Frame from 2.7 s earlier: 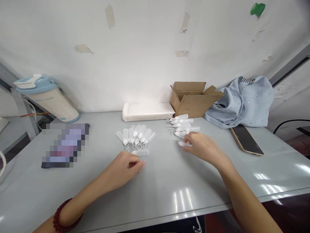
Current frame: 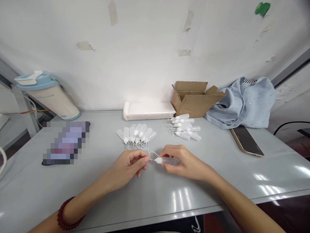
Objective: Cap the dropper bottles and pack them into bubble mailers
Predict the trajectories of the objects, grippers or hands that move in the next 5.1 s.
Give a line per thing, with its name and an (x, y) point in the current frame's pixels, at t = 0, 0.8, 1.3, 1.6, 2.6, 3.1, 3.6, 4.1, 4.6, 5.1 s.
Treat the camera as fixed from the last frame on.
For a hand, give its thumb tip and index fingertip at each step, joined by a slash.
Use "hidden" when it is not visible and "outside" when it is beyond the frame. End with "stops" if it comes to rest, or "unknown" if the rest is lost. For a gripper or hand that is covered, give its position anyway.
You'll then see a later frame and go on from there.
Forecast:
small translucent dropper bottle: (165, 161) (165, 161) (165, 161) (164, 161) (161, 158) (159, 156) (159, 156) (142, 145) stops
left hand: (150, 158)/(147, 168) (151, 158)/(147, 168) (151, 158)/(147, 168) (151, 159)/(148, 169) (151, 156)/(146, 168) (149, 156)/(145, 166) (148, 158)/(145, 168) (131, 148)/(129, 157) (129, 142)/(116, 152) (132, 142)/(130, 148)
right hand: (164, 164)/(161, 163) (163, 165)/(160, 164) (164, 165)/(161, 164) (163, 165)/(160, 164) (158, 161)/(156, 158) (159, 158)/(157, 161) (158, 158)/(156, 160) (170, 143)/(168, 140) (188, 132)/(184, 131) (192, 136)/(192, 133)

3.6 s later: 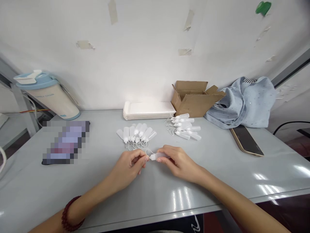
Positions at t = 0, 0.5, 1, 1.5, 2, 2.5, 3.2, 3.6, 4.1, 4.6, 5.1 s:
small translucent dropper bottle: (159, 156) (142, 145) stops
small translucent dropper bottle: hidden hidden hidden (190, 134) (186, 136) (170, 160) (168, 160) (169, 151) (165, 156) (162, 158) (161, 159)
small translucent dropper bottle: hidden hidden hidden hidden hidden (157, 150) (155, 153) (153, 157) (152, 154) stops
left hand: (148, 157)/(146, 167) (132, 148)/(129, 156) (129, 142)/(116, 152) (132, 142)/(130, 148) (138, 149)/(138, 149) (150, 160)/(152, 150) (154, 167)/(155, 172) (157, 171)/(160, 158) (144, 151)/(148, 151) (147, 154)/(153, 154) (148, 156)/(151, 157)
right hand: (159, 158)/(157, 160) (170, 142)/(168, 140) (188, 132)/(185, 130) (192, 136)/(192, 133) (185, 138)/(185, 139) (167, 157)/(164, 157) (166, 158)/(162, 157) (167, 150)/(163, 151) (163, 158)/(159, 158) (160, 162)/(155, 159) (160, 162)/(155, 161)

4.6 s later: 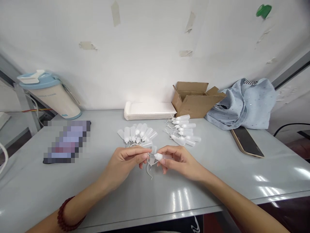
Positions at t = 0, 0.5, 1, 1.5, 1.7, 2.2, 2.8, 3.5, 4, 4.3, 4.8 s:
small translucent dropper bottle: (163, 158) (163, 159) (163, 160) (163, 161) (162, 160) (163, 161) (143, 158) (123, 147) (121, 144) stops
small translucent dropper bottle: (153, 154) (153, 154) (153, 154) (153, 154) (153, 154) (153, 154) (153, 154) (155, 156) (159, 158) (161, 154) (158, 153)
left hand: (148, 154)/(153, 154) (149, 156)/(151, 157) (150, 159)/(153, 162) (150, 160)/(153, 165) (150, 159)/(153, 164) (150, 159)/(151, 165) (128, 156)/(129, 161) (121, 138)/(119, 143) (113, 132)/(112, 135) (140, 150)/(142, 153) (143, 151)/(141, 162)
right hand: (161, 162)/(156, 159) (160, 163)/(156, 161) (160, 164)/(154, 164) (159, 163)/(153, 166) (159, 163)/(152, 165) (159, 164)/(153, 162) (157, 168)/(150, 157) (165, 156)/(154, 155) (165, 161)/(159, 158) (165, 158)/(163, 154) (163, 159)/(160, 154)

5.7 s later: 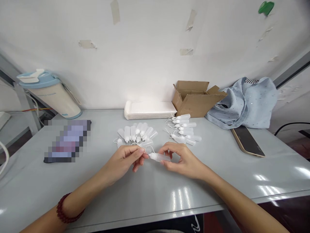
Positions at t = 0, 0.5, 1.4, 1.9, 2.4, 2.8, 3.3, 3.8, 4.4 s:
small translucent dropper bottle: (159, 157) (159, 157) (159, 159) (159, 152) (158, 155) (158, 157) (158, 153) (158, 156) (125, 145)
left hand: (145, 148)/(148, 161) (146, 149)/(148, 161) (146, 152)/(140, 166) (146, 153)/(143, 164) (146, 154)/(144, 163) (147, 155)/(145, 164) (141, 146)/(142, 160) (146, 154)/(143, 165) (119, 130)/(118, 139)
right hand: (163, 162)/(160, 159) (163, 162)/(159, 159) (160, 163)/(156, 161) (161, 155)/(157, 149) (159, 157)/(156, 154) (158, 161)/(157, 157) (159, 158)/(157, 152) (159, 159)/(156, 155) (160, 156)/(157, 152)

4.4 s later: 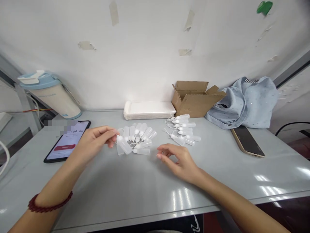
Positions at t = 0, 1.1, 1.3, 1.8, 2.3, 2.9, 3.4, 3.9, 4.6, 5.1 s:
small translucent dropper bottle: (178, 140) (177, 139) (177, 138) (171, 140) (169, 146) (164, 155) (163, 158) (163, 158) (162, 159) (161, 160)
left hand: (118, 131)/(117, 139) (118, 129)/(117, 134) (127, 136)/(127, 138) (137, 147)/(141, 151) (140, 150)/(144, 149) (142, 147)/(144, 152) (147, 153)/(148, 161) (147, 155)/(147, 162) (147, 157)/(146, 166) (148, 158)/(146, 167)
right hand: (159, 156)/(156, 152) (175, 140)/(173, 135) (176, 142)/(175, 138) (170, 140)/(168, 140) (169, 144)/(165, 132) (164, 159)/(159, 153) (163, 163)/(156, 157) (163, 164)/(156, 157) (161, 164)/(155, 159) (160, 165)/(152, 160)

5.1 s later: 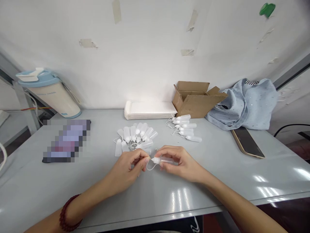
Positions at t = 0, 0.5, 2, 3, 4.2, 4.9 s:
small translucent dropper bottle: (163, 161) (162, 158) (159, 154) (160, 154) (126, 125) hidden
small translucent dropper bottle: (165, 146) (165, 146) (165, 146) (165, 146) (165, 146) (171, 151)
left hand: (149, 159)/(148, 168) (149, 155)/(148, 163) (146, 154)/(143, 162) (147, 155)/(143, 164) (118, 133)/(116, 139) (128, 140)/(118, 150)
right hand: (161, 165)/(153, 160) (160, 163)/(154, 158) (161, 156)/(156, 153) (162, 156)/(157, 155) (167, 150)/(167, 145) (170, 153)/(168, 151)

